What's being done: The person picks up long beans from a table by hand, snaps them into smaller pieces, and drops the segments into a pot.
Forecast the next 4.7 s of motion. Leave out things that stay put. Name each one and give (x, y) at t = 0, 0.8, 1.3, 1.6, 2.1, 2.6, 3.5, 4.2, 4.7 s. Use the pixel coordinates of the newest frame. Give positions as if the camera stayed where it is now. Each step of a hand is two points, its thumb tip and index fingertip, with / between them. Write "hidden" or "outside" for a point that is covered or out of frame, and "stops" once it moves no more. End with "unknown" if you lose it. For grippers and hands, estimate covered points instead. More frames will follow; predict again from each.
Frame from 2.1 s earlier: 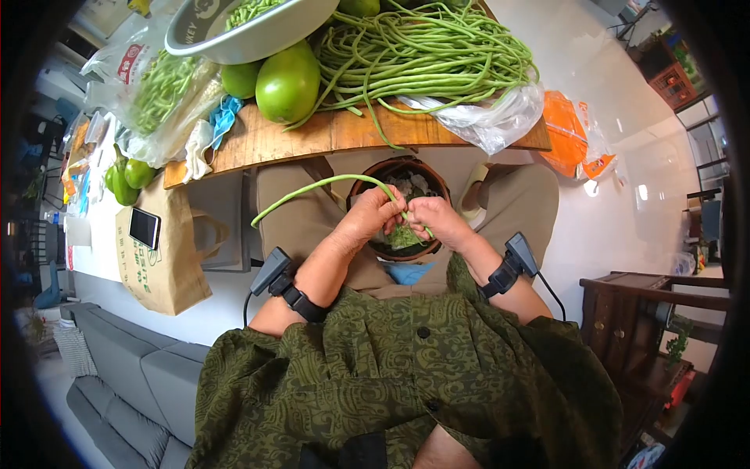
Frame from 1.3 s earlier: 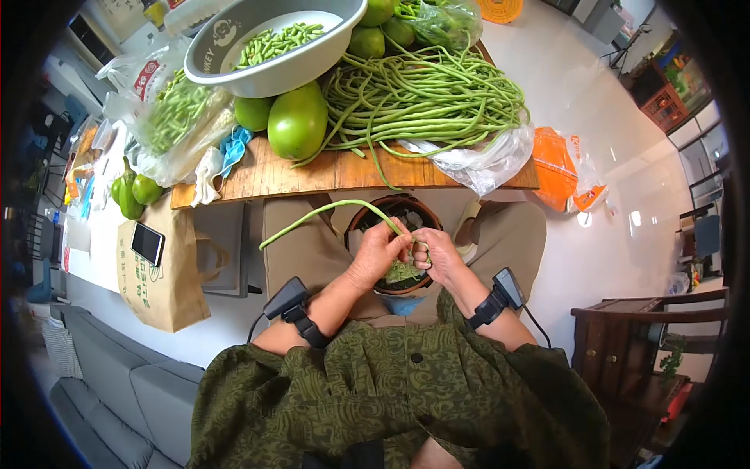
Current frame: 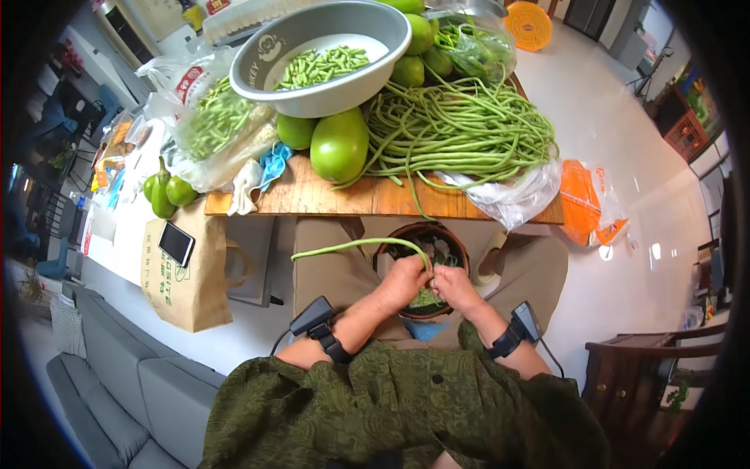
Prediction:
left hand: (429, 273)/(427, 272) (435, 265)/(431, 268) (424, 254)/(424, 257) (426, 255)/(425, 255) (431, 271)/(429, 270) (433, 266)/(433, 263) (431, 272)/(429, 253) (434, 268)/(430, 269) (431, 265)/(432, 265)
right hand: (431, 282)/(430, 283) (444, 260)/(441, 265) (438, 269)/(439, 270) (437, 271)/(436, 267) (429, 277)/(428, 281) (445, 260)/(442, 264) (432, 276)/(432, 277) (443, 263)/(438, 273) (438, 265)/(437, 267)

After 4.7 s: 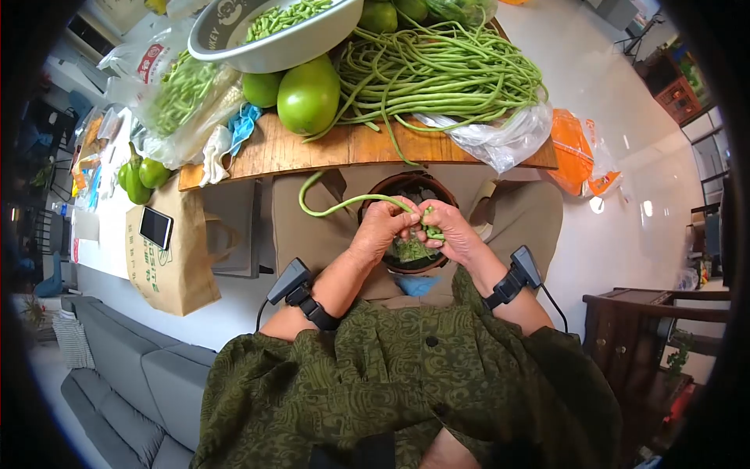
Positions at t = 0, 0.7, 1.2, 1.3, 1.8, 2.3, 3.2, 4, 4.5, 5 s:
long green bean: (348, 202) (361, 186) (384, 189) (392, 197) (400, 201) (391, 190) (395, 197) (393, 196) (394, 199) (396, 202)
left hand: (418, 215)/(419, 214) (414, 213)/(412, 215) (427, 220)/(425, 218) (422, 217)/(421, 216) (408, 198)/(409, 204) (416, 211)/(415, 213) (418, 212)/(417, 215) (419, 211)/(419, 215) (415, 213)/(411, 215) (412, 206)/(409, 212)

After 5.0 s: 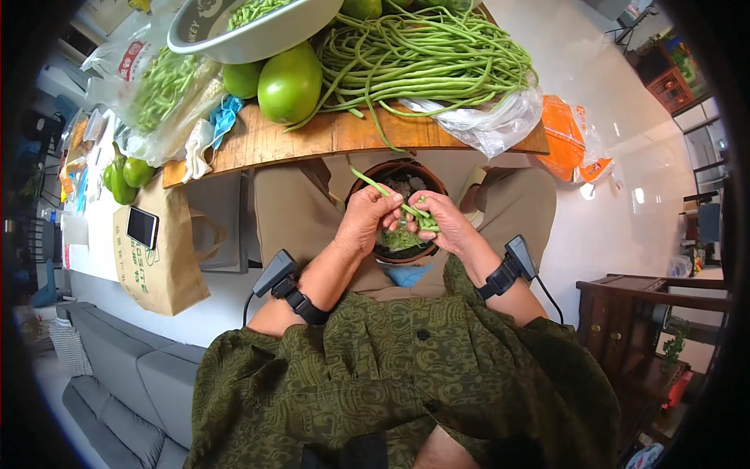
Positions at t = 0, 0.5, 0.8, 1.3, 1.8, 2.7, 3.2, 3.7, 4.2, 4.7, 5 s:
long green bean: (382, 190) (383, 189) (381, 190) (383, 191) (386, 190) (412, 183) (407, 199) (402, 202) (372, 168) (374, 191) (367, 190)
left hand: (399, 194)/(396, 200) (396, 190)/(399, 199) (397, 194)/(399, 202) (403, 198)/(406, 205) (397, 194)/(399, 202) (422, 211)/(414, 216) (411, 220)/(409, 228) (411, 219)/(405, 228) (371, 178)/(368, 182) (381, 193)/(380, 201) (374, 189)/(372, 193)
right hand: (416, 202)/(414, 204) (415, 212)/(412, 212) (411, 218)/(408, 220) (420, 204)/(416, 206) (414, 214)/(410, 212) (430, 199)/(425, 206) outside outside (384, 142)/(374, 148) (432, 202)/(424, 206) (415, 211)/(409, 215)

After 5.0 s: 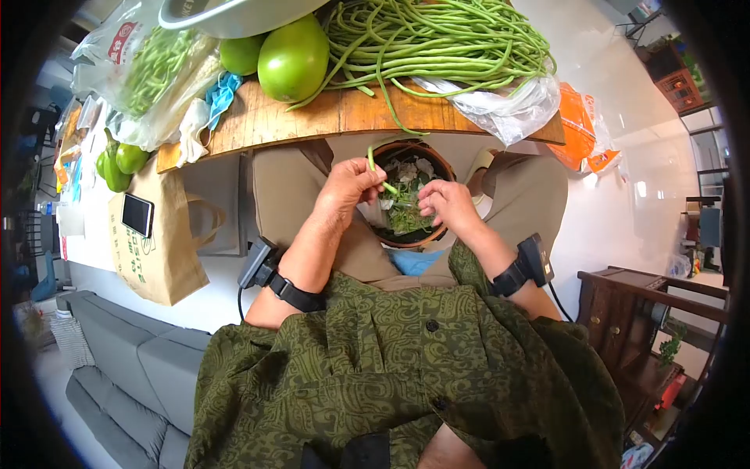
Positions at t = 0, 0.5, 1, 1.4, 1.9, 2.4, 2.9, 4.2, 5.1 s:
long green bean: (376, 174) (362, 162) (371, 160) (372, 164) (399, 175) (402, 183) (402, 172) (389, 167) (396, 176)
left hand: (383, 172)/(381, 177) (368, 158)/(365, 165) (374, 154)/(375, 161) (377, 158)/(378, 167) (404, 180)/(406, 186) (407, 178)/(402, 185) (424, 189)/(420, 192) (410, 195)/(405, 197) (401, 184)/(403, 189)
right hand: (426, 197)/(418, 200) (407, 186)/(404, 185) (392, 183)/(392, 182) (405, 192)/(404, 197) (416, 195)/(414, 197) (419, 204)/(419, 209) (434, 188)/(431, 199) (420, 208)/(429, 208) (412, 209)/(411, 209)

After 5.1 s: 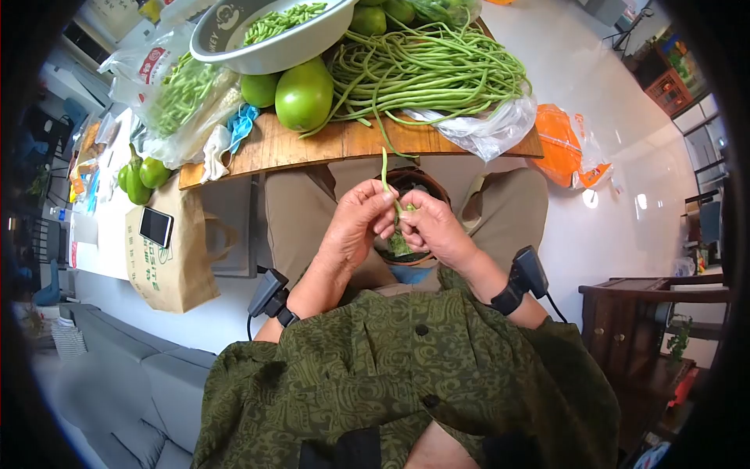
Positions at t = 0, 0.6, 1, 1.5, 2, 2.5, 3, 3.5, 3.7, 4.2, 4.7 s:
long green bean: (388, 188) (384, 192) (410, 199) (391, 190) (394, 198) (406, 208) (408, 205) (406, 212) (403, 217) stops
left hand: (392, 193)/(394, 198) (394, 199)/(392, 203) (419, 214)/(414, 216) (398, 194)/(398, 201) (404, 203)/(400, 207) (413, 212)/(409, 219) (409, 213)/(408, 220) (402, 223)/(399, 223) (393, 227)/(394, 226) (396, 199)/(403, 211) (390, 206)/(399, 212)
right hand: (403, 215)/(402, 216) (405, 218)/(400, 227) (413, 213)/(416, 215) (410, 212)/(408, 223) (408, 214)/(405, 227) (422, 205)/(421, 216) (422, 206)/(420, 210) (416, 222)/(421, 219) (412, 228)/(417, 225) (415, 210)/(417, 214) (425, 204)/(428, 199)

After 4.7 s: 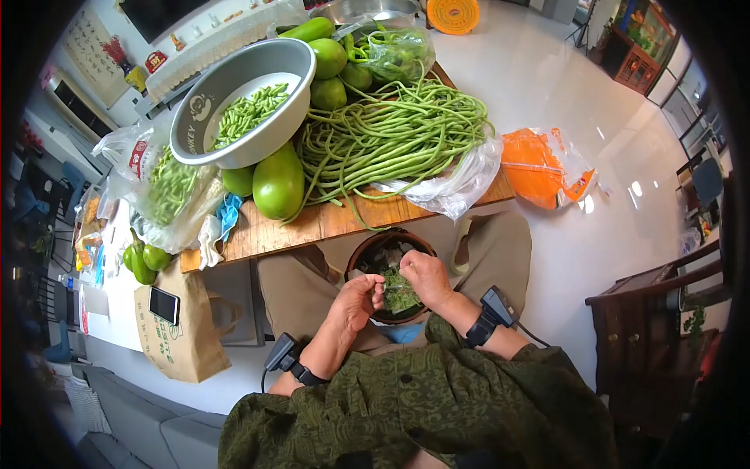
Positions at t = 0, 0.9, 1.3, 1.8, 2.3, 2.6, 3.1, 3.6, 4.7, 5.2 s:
long green bean: (382, 285) (364, 287) hidden hidden hidden hidden hidden hidden hidden hidden
long green bean: hidden hidden hidden hidden (345, 188) (344, 184) (353, 122) (383, 77) (372, 128) (347, 158)
left hand: (371, 276)/(380, 280) (349, 258)/(367, 270) (205, 151)/(221, 178) (221, 101)/(221, 103) (333, 172)/(337, 166) (334, 167)/(340, 160) (328, 144)/(333, 135) (317, 55)/(318, 50) (332, 209)/(341, 213) (333, 238)/(344, 243)
right hand: (403, 269)/(405, 264) (370, 308)/(369, 266) (382, 304)/(388, 296) (387, 311)/(399, 305) (392, 317)/(399, 314) (392, 319)/(398, 313) (393, 318)/(398, 314) (392, 319)/(397, 316) (399, 267)/(394, 267) (397, 271)/(385, 273)

